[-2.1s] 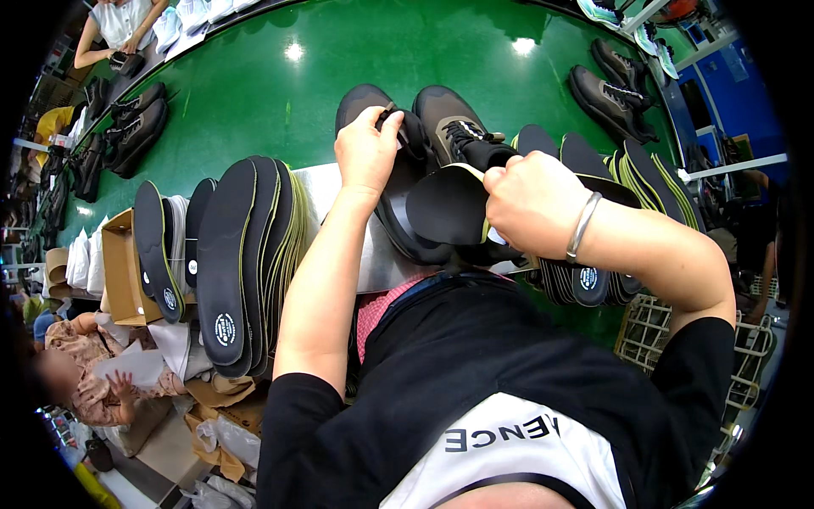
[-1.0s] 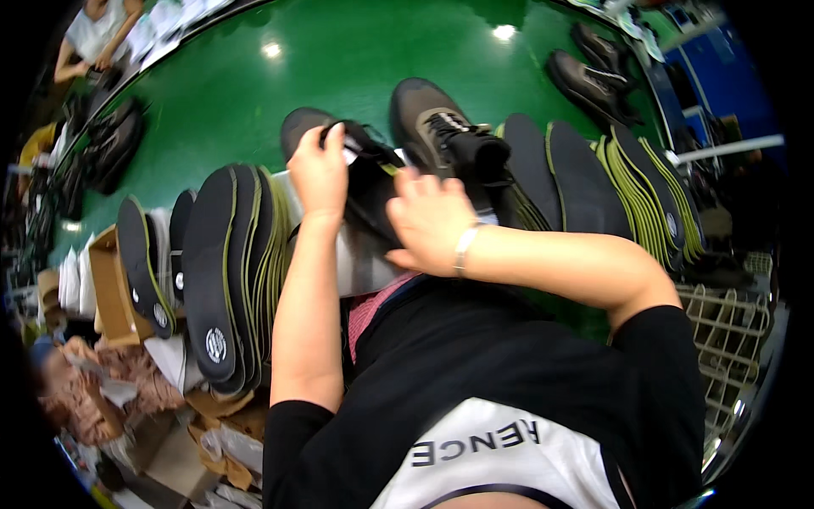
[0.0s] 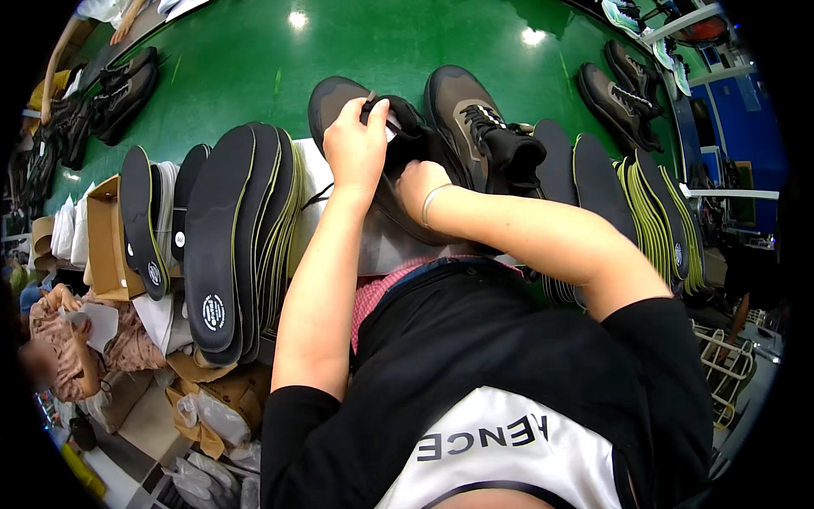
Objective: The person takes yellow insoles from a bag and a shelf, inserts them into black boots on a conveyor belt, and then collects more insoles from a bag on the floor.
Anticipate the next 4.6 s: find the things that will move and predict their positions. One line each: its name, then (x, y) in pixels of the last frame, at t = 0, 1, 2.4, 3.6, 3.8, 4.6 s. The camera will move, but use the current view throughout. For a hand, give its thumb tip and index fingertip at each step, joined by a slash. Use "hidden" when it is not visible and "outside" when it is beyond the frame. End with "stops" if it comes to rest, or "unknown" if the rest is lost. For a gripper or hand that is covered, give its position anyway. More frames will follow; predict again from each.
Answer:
brown and black shoe: (483, 137) (483, 137) (483, 161) (473, 164) (474, 165) (485, 139)
black and yellow insole: (394, 181) hidden (425, 210) (425, 210) (425, 210) hidden
black and yellow insole: (602, 191) (592, 217) (556, 258) (497, 191) (495, 192) hidden
left hand: (386, 100)/(371, 100) (505, 190)/(514, 166) (512, 128)/(501, 124) (507, 126)/(497, 124) (505, 126)/(496, 123) (524, 129)/(511, 124)
right hand: (421, 207)/(416, 195) (585, 220)/(609, 219) (556, 236)/(553, 249) (505, 204)/(506, 200) (513, 220)/(512, 209) (475, 176)/(467, 166)

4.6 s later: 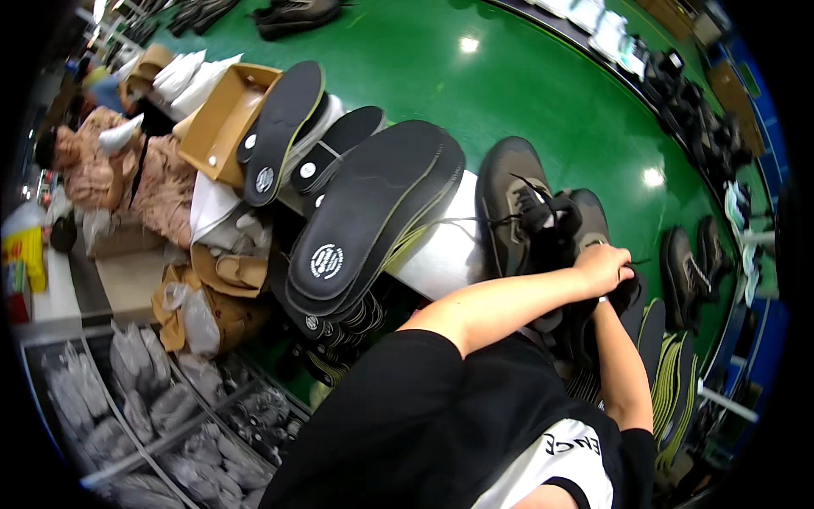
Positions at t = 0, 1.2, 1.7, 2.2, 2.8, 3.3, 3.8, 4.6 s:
brown and black shoe: (519, 223) (538, 240) (480, 57) (472, 49) stops
brown and black shoe: (591, 261) (604, 253) (538, 75) (531, 78) stops
black and yellow insole: (282, 130) (282, 130) (291, 134) (253, 105) (571, 230) (613, 399) (572, 495) (515, 467)
black and yellow insole: hidden hidden (291, 138) (256, 107) (574, 235) (590, 397) (589, 462) (520, 462)
left hand: (631, 275)/(623, 265) (300, 172)/(301, 152) (279, 187)/(251, 190) (227, 184)/(229, 166) (499, 388)/(516, 324) (574, 426)/(584, 399) (567, 481)/(574, 469) (513, 489)/(512, 470)
right hand: (566, 285)/(564, 272) (578, 279)/(577, 268) (570, 70)/(579, 48) (563, 258)/(560, 249) (552, 328)/(578, 263) (561, 470)/(597, 440) outside (515, 473)/(504, 472)

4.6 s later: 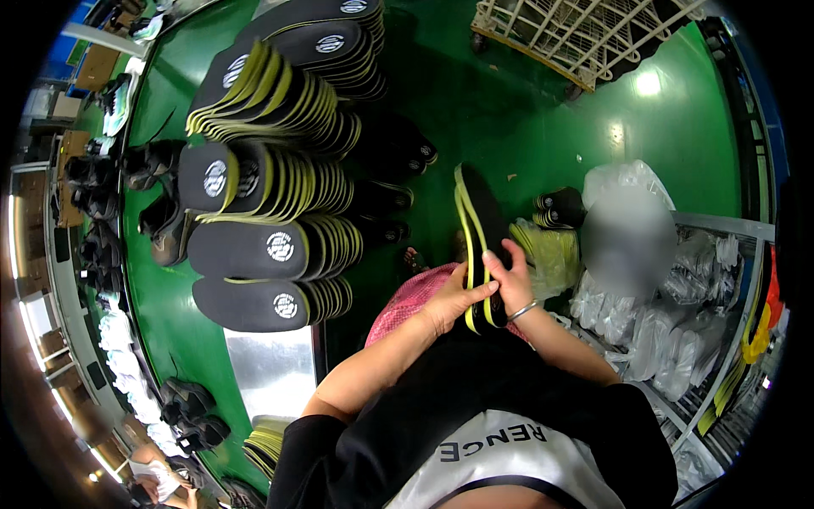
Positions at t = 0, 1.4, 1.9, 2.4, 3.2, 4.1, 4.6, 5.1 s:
black and yellow insole: (486, 242) (452, 208) (407, 146) (406, 143) (406, 143) hidden hidden hidden
black and yellow insole: (471, 248) (452, 207) (409, 145) (407, 143) (407, 143) hidden hidden hidden
brown and black shoe: (168, 229) (168, 229) (168, 229) (168, 229) (168, 229) (168, 229) (168, 229) (173, 260)
left hand: (497, 283)/(483, 261) (420, 179)/(408, 186) (406, 139)/(394, 141) (395, 148)/(381, 142) (446, 227)/(427, 222) outside/(211, 503) unknown
right hand: (488, 255)/(504, 241) (455, 222)/(455, 217) (448, 227)/(445, 228) (447, 231)/(441, 235) (459, 238)/(455, 238) unknown

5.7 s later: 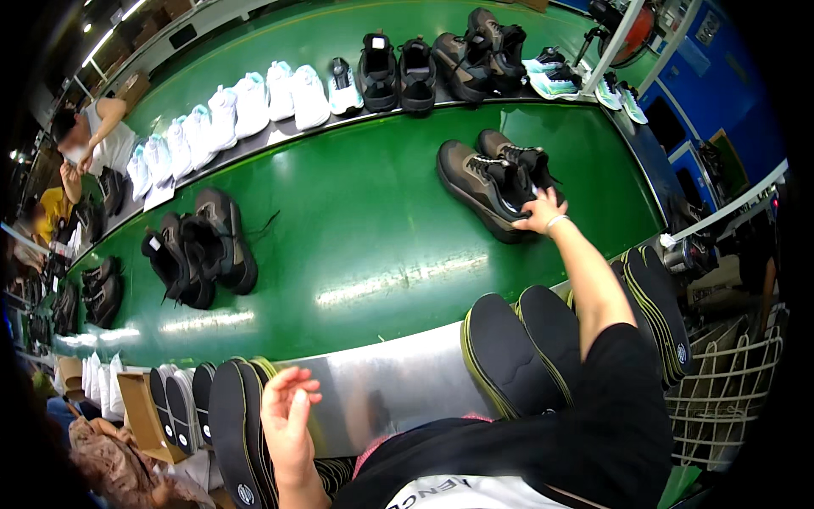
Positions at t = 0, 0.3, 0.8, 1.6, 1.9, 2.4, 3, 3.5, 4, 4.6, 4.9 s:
brown and black shoe: (483, 191) (472, 187) (344, 373) (354, 382) (356, 381) (343, 383) stops
brown and black shoe: (519, 163) (516, 179) (377, 349) (398, 372) (398, 372) (398, 372) (398, 372) (405, 365) (407, 363) (406, 364) hidden
left hand: (304, 391)/(296, 370) (314, 392)/(311, 375) (364, 380)/(317, 355) (320, 373)/(304, 352) (324, 372)/(311, 349) (321, 376)/(307, 352) (263, 377)/(260, 363) (387, 363)/(374, 327) (385, 357)/(370, 328) (381, 353)/(373, 334) (425, 353)/(403, 319)
right hand: (518, 229)/(526, 214) (492, 210)/(507, 192) (392, 425)/(403, 402) (337, 369)/(336, 363) (344, 366)/(340, 360) (343, 431)/(349, 412) (400, 393)/(382, 357) (407, 351)/(415, 342) (398, 337)/(408, 349) (447, 404)/(452, 384) (565, 474)/(567, 467)

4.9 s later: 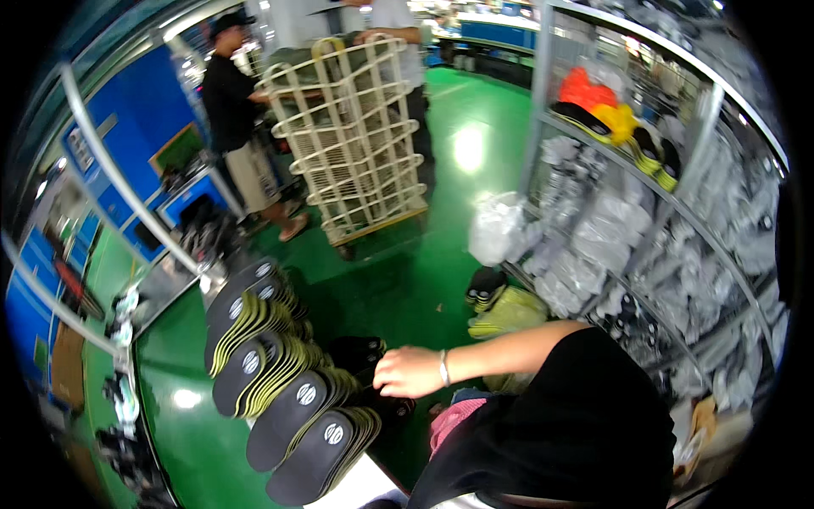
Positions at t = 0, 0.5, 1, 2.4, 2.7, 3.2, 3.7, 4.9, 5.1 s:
black and yellow insole: (645, 150) (645, 150) (641, 143) (513, 199) (493, 211) (404, 279) outside outside outside
black and yellow insole: (669, 162) (669, 162) (669, 162) (666, 160) (673, 148) (463, 216) (284, 437) (302, 503) (302, 503)
left hand: outside (328, 369)/(307, 342) (406, 223)/(395, 208) (502, 208)/(498, 204) (486, 221)/(483, 222) (442, 298)/(433, 285) outside outside outside
right hand: (386, 393)/(382, 387) (584, 172)/(587, 170) (630, 152)/(640, 152) (659, 167)/(669, 173) (670, 147)/(687, 151) (499, 213)/(483, 204) (315, 435)/(300, 417) outside outside

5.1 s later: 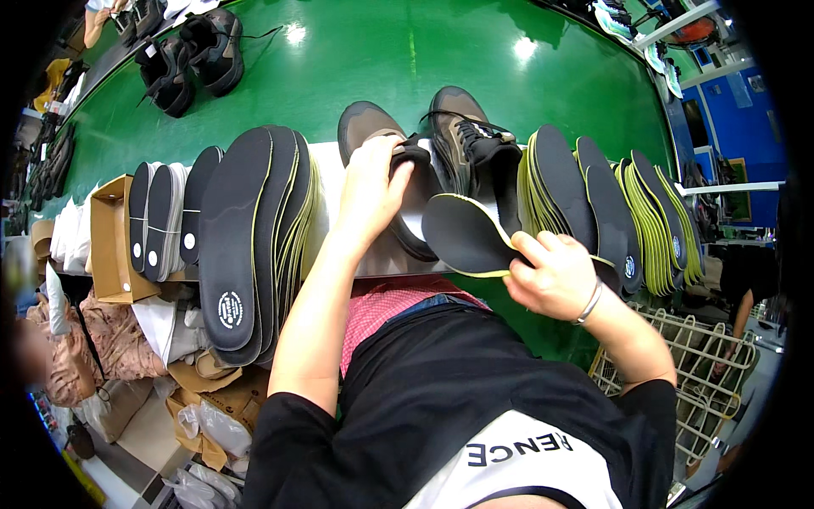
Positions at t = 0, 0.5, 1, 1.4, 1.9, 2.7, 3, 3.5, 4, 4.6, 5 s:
brown and black shoe: (394, 178) (400, 193) (403, 193) (405, 193) (407, 187) (397, 194) (382, 187) stops
brown and black shoe: (476, 155) (476, 155) (476, 155) (476, 155) (476, 155) (476, 155) (476, 155) (476, 155) (474, 161) (480, 180) (483, 180)
black and yellow insole: (509, 248) (437, 215) (443, 225) (433, 219) (427, 219) (414, 219) hidden hidden hidden hidden hidden
black and yellow insole: (607, 210) (607, 210) (607, 210) (607, 210) (607, 210) (607, 210) (609, 236) (606, 212) (585, 252) (523, 211) (526, 207)
left hand: (409, 167)/(398, 137) (412, 163)/(400, 152) (413, 158)/(401, 151) (414, 162)/(404, 153) (417, 162)/(407, 153) (384, 182)/(380, 161) (482, 173)/(466, 118) (479, 191)/(448, 135) (518, 160)/(513, 133) (508, 158)/(503, 151) (510, 159)/(504, 151)
right hand: (518, 283)/(528, 273) (429, 224)/(435, 220) (463, 247)/(476, 244) (439, 231)/(443, 224) (455, 230)/(457, 228) (469, 220)/(464, 191) (621, 206)/(632, 204) (611, 221)/(623, 229) (591, 257)/(584, 258) (515, 245)/(525, 219) (534, 231)/(543, 229)

